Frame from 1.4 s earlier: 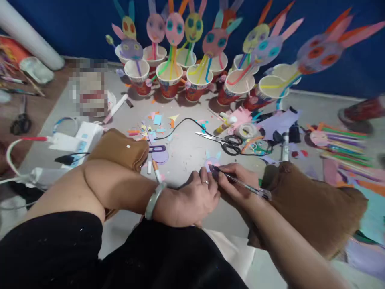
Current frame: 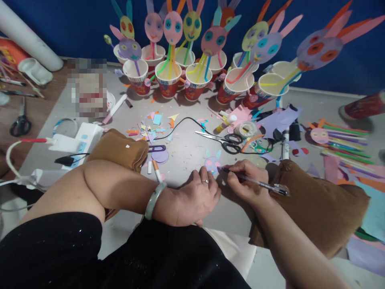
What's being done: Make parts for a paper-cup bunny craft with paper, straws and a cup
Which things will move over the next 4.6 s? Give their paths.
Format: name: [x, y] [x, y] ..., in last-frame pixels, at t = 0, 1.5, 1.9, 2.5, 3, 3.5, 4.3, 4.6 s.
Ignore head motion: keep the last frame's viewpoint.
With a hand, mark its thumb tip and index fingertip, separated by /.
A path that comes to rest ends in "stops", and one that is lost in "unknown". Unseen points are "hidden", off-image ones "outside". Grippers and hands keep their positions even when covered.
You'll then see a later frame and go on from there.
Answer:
clear pen with black grip: [254, 181] [259, 178] [248, 183] [244, 181] [243, 181] [245, 181] [244, 181] [256, 180]
right hand: [230, 171]/[231, 173] [234, 167]/[237, 171] [224, 173]/[226, 172] [221, 172]/[223, 171] [221, 172]/[223, 171] [223, 171]/[224, 171] [221, 173]/[222, 173] [231, 168]/[235, 170]

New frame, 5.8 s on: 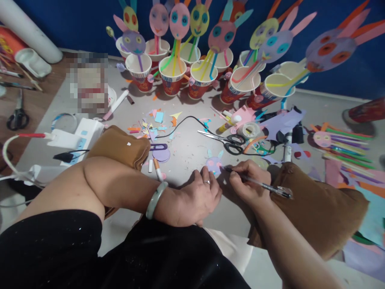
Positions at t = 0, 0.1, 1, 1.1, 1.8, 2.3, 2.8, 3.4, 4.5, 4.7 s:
clear pen with black grip: [257, 181] [258, 181] [257, 180] [257, 182] [248, 183] [247, 182] [246, 183] [246, 184] [256, 183] [256, 182]
right hand: [233, 171]/[235, 173] [233, 171]/[235, 173] [233, 169]/[236, 172] [232, 171]/[234, 172] [224, 172]/[225, 172] [224, 173]/[225, 172] [223, 173]/[224, 173] [225, 173]/[227, 174] [231, 171]/[234, 174] [232, 170]/[235, 174]

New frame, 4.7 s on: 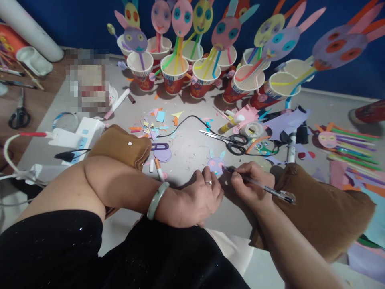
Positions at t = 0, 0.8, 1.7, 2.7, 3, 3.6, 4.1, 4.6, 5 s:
clear pen with black grip: [259, 183] [261, 183] [260, 183] [261, 183] [261, 183] [249, 184] stops
right hand: [234, 171]/[238, 175] [235, 171]/[239, 174] [234, 171]/[238, 174] [234, 171]/[238, 174] [234, 171]/[239, 174] [224, 173]/[226, 172] stops

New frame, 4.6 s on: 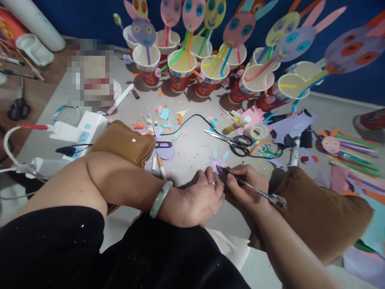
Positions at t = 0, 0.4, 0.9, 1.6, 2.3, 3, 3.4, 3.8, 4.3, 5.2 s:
clear pen with black grip: [251, 185] [252, 185] [252, 185] [268, 190] [255, 183] [252, 183] [252, 182] [253, 182] [254, 182] [269, 186]
right hand: [228, 173]/[230, 173] [228, 173]/[231, 174] [228, 173]/[230, 174] [238, 172]/[243, 172] [230, 171]/[232, 172] [228, 171]/[230, 171] [229, 171]/[231, 171] [229, 171]/[231, 171] [230, 171]/[232, 171] [242, 169]/[246, 172]

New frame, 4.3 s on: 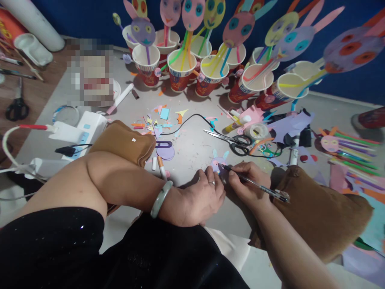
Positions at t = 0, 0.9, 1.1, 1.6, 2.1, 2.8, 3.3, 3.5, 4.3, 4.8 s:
clear pen with black grip: [254, 181] [270, 185] [272, 185] [265, 183] stops
right hand: [230, 170]/[232, 170] [243, 169]/[246, 172] [243, 170]/[248, 173] [238, 170]/[244, 174] stops

